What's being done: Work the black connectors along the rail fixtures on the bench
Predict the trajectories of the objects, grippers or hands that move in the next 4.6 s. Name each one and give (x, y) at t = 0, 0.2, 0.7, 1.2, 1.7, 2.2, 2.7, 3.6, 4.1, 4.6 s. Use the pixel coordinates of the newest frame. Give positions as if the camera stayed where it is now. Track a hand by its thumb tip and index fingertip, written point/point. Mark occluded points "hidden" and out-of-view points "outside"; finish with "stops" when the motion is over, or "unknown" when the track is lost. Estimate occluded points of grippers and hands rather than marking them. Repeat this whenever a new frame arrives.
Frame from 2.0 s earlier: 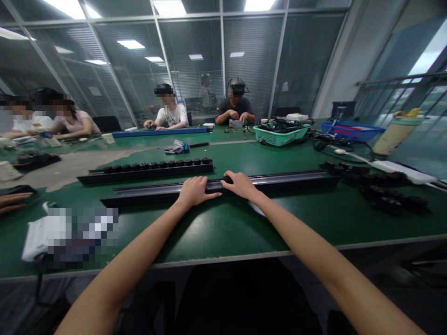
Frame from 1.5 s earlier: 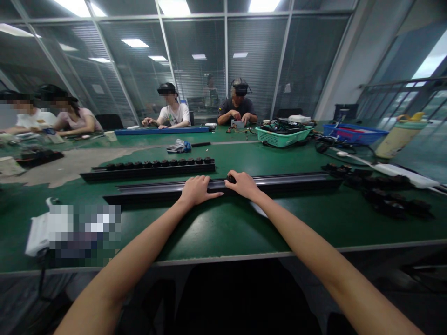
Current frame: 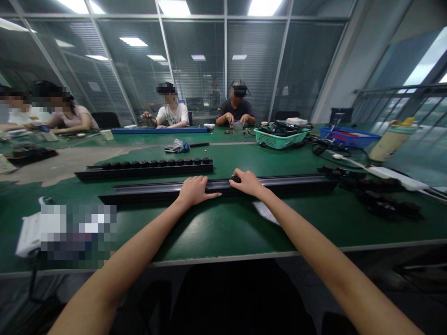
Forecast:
small black connector: (236, 179) (238, 179) (238, 180) (237, 179) (239, 179) (240, 179) (242, 178) (245, 178) (249, 178) (251, 177)
right hand: (231, 181)/(233, 179) (231, 184)/(233, 180) (231, 182)/(233, 180) (231, 182)/(233, 179) (232, 182)/(234, 181) (234, 180)/(237, 181) (236, 180)/(240, 181) (240, 180)/(243, 180) (244, 180)/(247, 179) (244, 183)/(248, 179)

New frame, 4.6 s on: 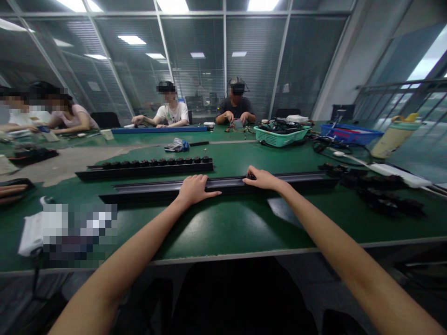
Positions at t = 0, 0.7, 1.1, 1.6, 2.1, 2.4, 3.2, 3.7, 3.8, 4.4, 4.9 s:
small black connector: (251, 176) (253, 177) (255, 176) (257, 176) (263, 175) (264, 175) (268, 176) (272, 175) (272, 175) (277, 174) (280, 175)
right hand: (244, 182)/(247, 178) (246, 180)/(249, 176) (249, 179)/(253, 178) (252, 179)/(257, 178) (256, 179)/(262, 177) (257, 180)/(262, 177) (261, 178)/(262, 177) (265, 178)/(267, 178) (265, 178)/(268, 178) (271, 178)/(274, 177) (272, 178)/(275, 177)

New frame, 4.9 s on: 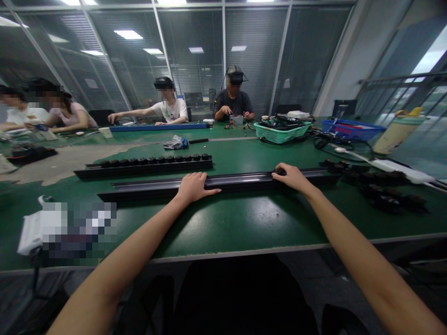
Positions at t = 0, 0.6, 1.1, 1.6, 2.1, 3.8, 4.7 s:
small black connector: (280, 171) (282, 171) (286, 171) (290, 170) (297, 169) (324, 168) (340, 167)
right hand: (273, 174)/(275, 174) (275, 174)/(278, 173) (279, 174)/(283, 172) (282, 173)/(288, 172) (290, 171)/(296, 171) (314, 170)/(319, 169) (331, 168)/(335, 165)

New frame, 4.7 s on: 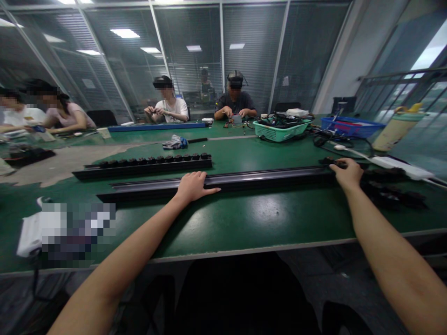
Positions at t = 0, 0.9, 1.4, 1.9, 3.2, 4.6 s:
long black rail: (221, 182) (221, 183) (221, 183) (221, 184) (221, 186) (280, 155)
small black connector: (340, 165) (353, 161) hidden hidden hidden hidden
left hand: (220, 190)/(205, 180) (220, 190)/(206, 180) (220, 190)/(206, 181) (220, 190)/(206, 180) (218, 193)/(204, 182) (213, 186)/(214, 176)
right hand: (331, 166)/(335, 163) (348, 163)/(354, 155) (359, 174)/(370, 173) unknown

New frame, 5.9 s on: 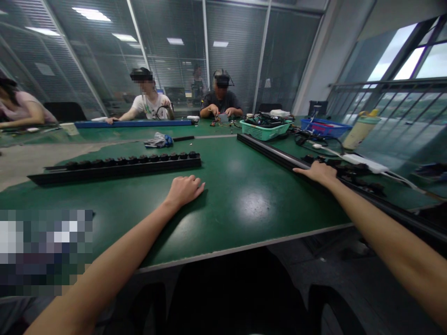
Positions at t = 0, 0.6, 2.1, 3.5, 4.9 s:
long black rail: (298, 167) (303, 163) (300, 158) stops
shorter black rail with row of connectors: (124, 168) (124, 168) (124, 168) (132, 168) (203, 190)
left hand: (205, 184)/(196, 187) (202, 181)/(193, 186) (202, 183)/(194, 185) (198, 185)/(192, 186) (190, 179)/(184, 168)

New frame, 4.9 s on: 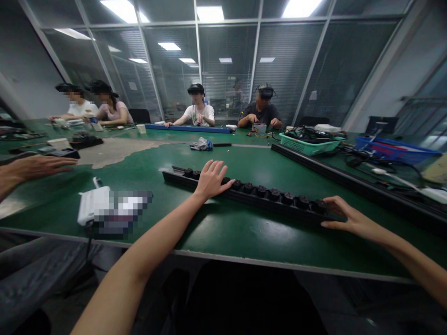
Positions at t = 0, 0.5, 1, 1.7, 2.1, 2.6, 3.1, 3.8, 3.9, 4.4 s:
shorter black rail with row of connectors: (241, 193) (255, 191) (259, 190) (260, 186) (258, 187) stops
left hand: (233, 181)/(228, 169) (241, 187)/(231, 180) (239, 181)/(230, 180) stops
right hand: (324, 224)/(321, 205) (335, 208)/(328, 193) (328, 194)/(326, 189) (325, 190)/(321, 188) (324, 189)/(319, 184) (316, 186)/(314, 183) (317, 184)/(315, 180) stops

